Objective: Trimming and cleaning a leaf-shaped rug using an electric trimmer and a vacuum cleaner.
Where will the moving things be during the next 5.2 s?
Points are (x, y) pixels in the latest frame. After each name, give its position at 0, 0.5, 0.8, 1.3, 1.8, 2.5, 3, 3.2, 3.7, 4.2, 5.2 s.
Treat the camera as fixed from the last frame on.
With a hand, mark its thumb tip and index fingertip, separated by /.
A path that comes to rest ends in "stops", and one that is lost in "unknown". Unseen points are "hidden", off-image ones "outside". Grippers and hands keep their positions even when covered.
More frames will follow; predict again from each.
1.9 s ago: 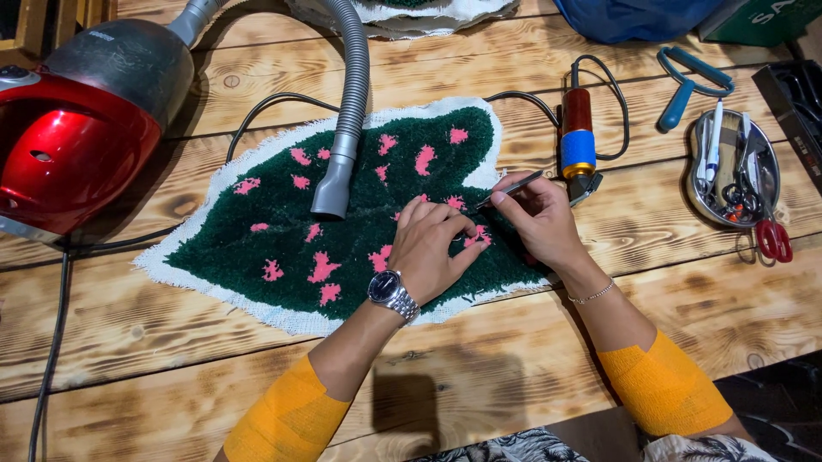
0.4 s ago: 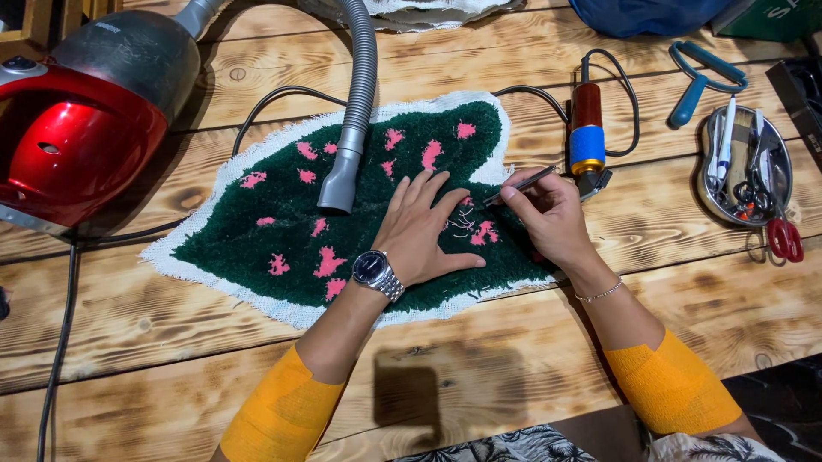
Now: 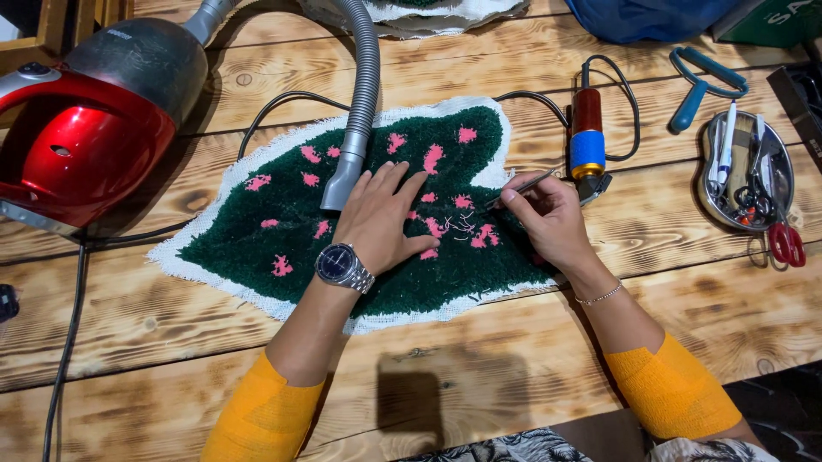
metal tweezers: (524, 187) (529, 182) (531, 179) (536, 174) (544, 178) (591, 179) (610, 196) (602, 207) (565, 200) (560, 203) (554, 198)
left hand: (434, 245)/(422, 172) (396, 276)/(376, 195) (395, 282)/(373, 195) (374, 262)/(327, 169) (376, 262)/(321, 170) (261, 201)/(232, 186) (237, 198)/(225, 199) (219, 198)/(212, 191) (396, 218)/(386, 198) (500, 256)/(497, 200) (507, 257)/(485, 200)
right hand: (506, 195)/(505, 190) (509, 191)/(509, 183) (514, 186)/(512, 177) (519, 183)/(519, 172) (526, 192)/(529, 175) (581, 179)/(579, 172) (595, 200)/(597, 190) (588, 214)/(590, 200) (550, 214)/(549, 200) (546, 212)/(544, 203) (539, 212)/(537, 204)

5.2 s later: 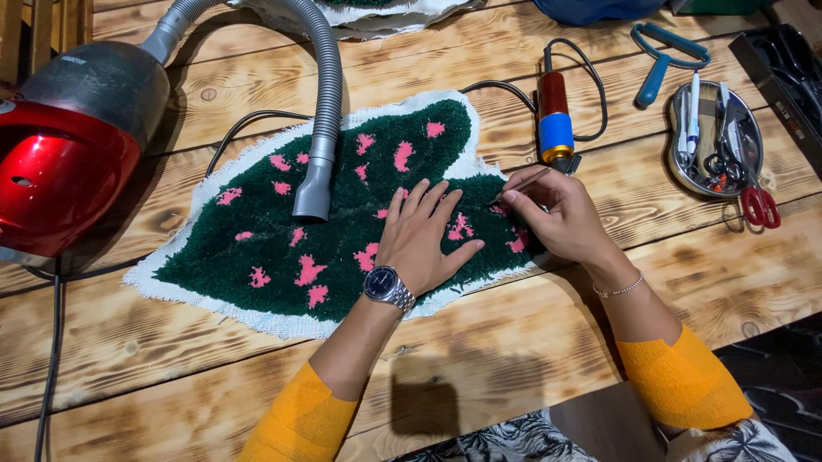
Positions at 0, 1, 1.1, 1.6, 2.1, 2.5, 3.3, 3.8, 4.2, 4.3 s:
left hand: (481, 246)/(455, 191) (499, 236)/(485, 192) stops
right hand: (507, 198)/(505, 191) (510, 198)/(508, 191) (511, 195)/(509, 186) (511, 202)/(510, 194) (510, 198)/(509, 189) (514, 202)/(514, 193) (507, 208)/(505, 199) (516, 202)/(514, 192) (517, 200)/(515, 192) (523, 195)/(522, 187)

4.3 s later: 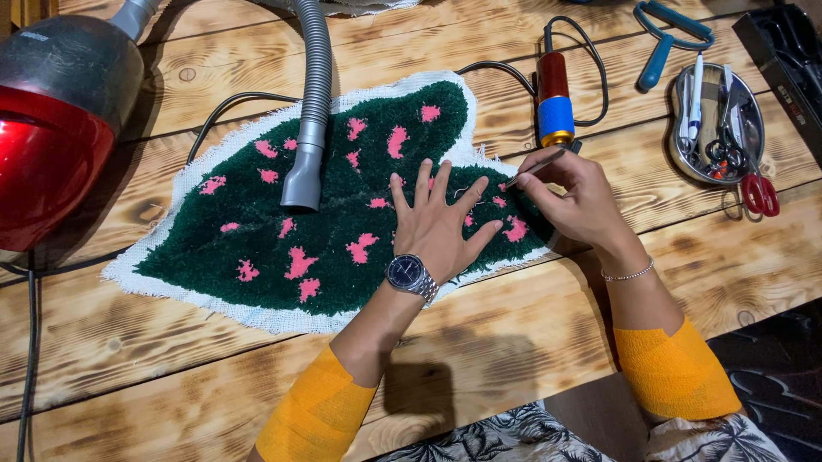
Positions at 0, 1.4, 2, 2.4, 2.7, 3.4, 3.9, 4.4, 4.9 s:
metal tweezers: (533, 168) (519, 186) (528, 180) (518, 187) (525, 183) (519, 186) (533, 174) (545, 159) (552, 159)
left hand: (497, 226)/(483, 180) (497, 230)/(484, 183) (497, 229)/(483, 183) (498, 228)/(483, 182) (497, 229)/(482, 181) (498, 228)/(484, 181) (498, 228)/(483, 183) (472, 209)/(473, 202) (424, 184)/(407, 188)
right hand: (521, 182)/(521, 174) (508, 200)/(506, 190) (515, 192)/(512, 182) (507, 202)/(505, 191) (511, 195)/(508, 186) (510, 199)/(507, 190) (520, 186)/(518, 174) (528, 167)/(530, 157) (539, 158)/(535, 164)

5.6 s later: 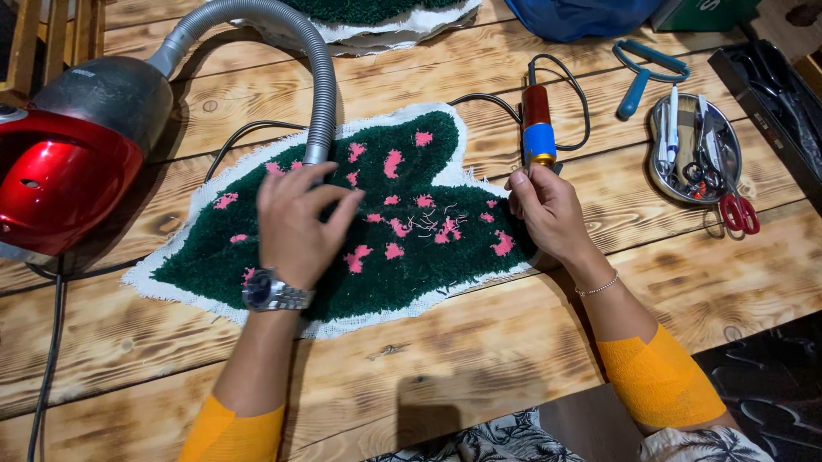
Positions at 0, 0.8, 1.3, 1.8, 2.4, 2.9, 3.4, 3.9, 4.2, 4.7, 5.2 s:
red and grey vacuum cleaner with hose: (80, 148) (80, 148) (80, 148) (98, 161) (100, 159) (105, 161) (108, 156) (108, 157) (103, 154) (89, 163) (85, 170)
left hand: (356, 197)/(344, 194) (270, 195)/(248, 189) (12, 166)/outside (33, 124)/outside (37, 126)/outside (33, 127)/outside (33, 122)/outside (27, 130)/outside (22, 132)/outside (255, 163)/(234, 153) (427, 237)/(419, 230)
right hand: (514, 176)/(511, 190) (514, 177)/(505, 196) (375, 187)/(380, 185) (338, 142)/(352, 151) (484, 159)/(478, 146) (446, 172)/(442, 153) (397, 183)/(402, 158) (455, 172)/(457, 160) (427, 192)/(430, 172) (413, 194)/(417, 182) (417, 210)/(407, 205)

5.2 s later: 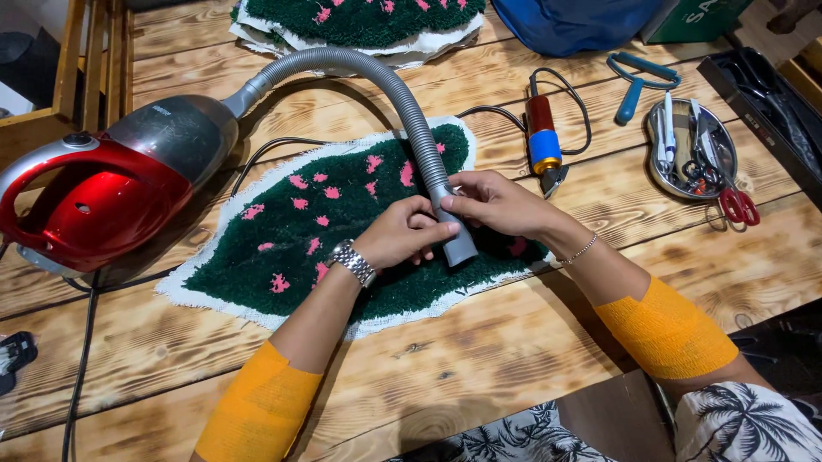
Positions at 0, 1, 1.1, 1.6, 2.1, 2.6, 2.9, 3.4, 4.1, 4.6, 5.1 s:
red and grey vacuum cleaner with hose: (131, 175) (152, 170) (150, 169) (150, 169) (166, 167) (176, 165) (181, 165) stops
red electric trimmer with blue band: (543, 140) (543, 140) (546, 135) (600, 126) (631, 165) (618, 164) (604, 153) (614, 167) (597, 151) (592, 151) (583, 147)
left hand: (453, 228)/(444, 223) (434, 206)/(428, 199) (432, 206)/(426, 197) (467, 192)/(459, 183) (490, 194)/(479, 184) (496, 202)/(485, 192) (498, 204)/(490, 194) (495, 204)/(484, 190) (490, 199)/(476, 184) stops
right hand: (444, 202)/(433, 199) (560, 133)/(570, 150) (538, 138)/(566, 153) (598, 142)/(600, 149) (644, 160)/(609, 181) (636, 166)/(609, 182) (608, 176)/(597, 190) (642, 173)/(609, 186) (598, 174)/(594, 183) (592, 173)/(587, 185) (585, 171)/(579, 183)

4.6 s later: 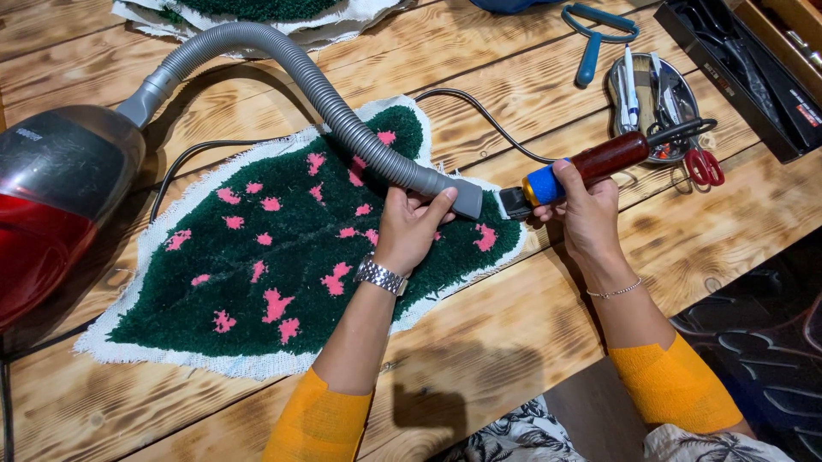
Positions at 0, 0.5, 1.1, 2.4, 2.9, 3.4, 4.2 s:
red electric trimmer with blue band: (573, 173) (563, 171) (569, 171) (560, 168) (547, 172) (558, 159) (556, 165)
right hand: (561, 160)/(556, 172) (554, 160)/(547, 171) (557, 158)/(553, 172) (547, 156)/(542, 174) (532, 161)/(531, 173) (540, 148)/(539, 163) (539, 157)/(541, 164)

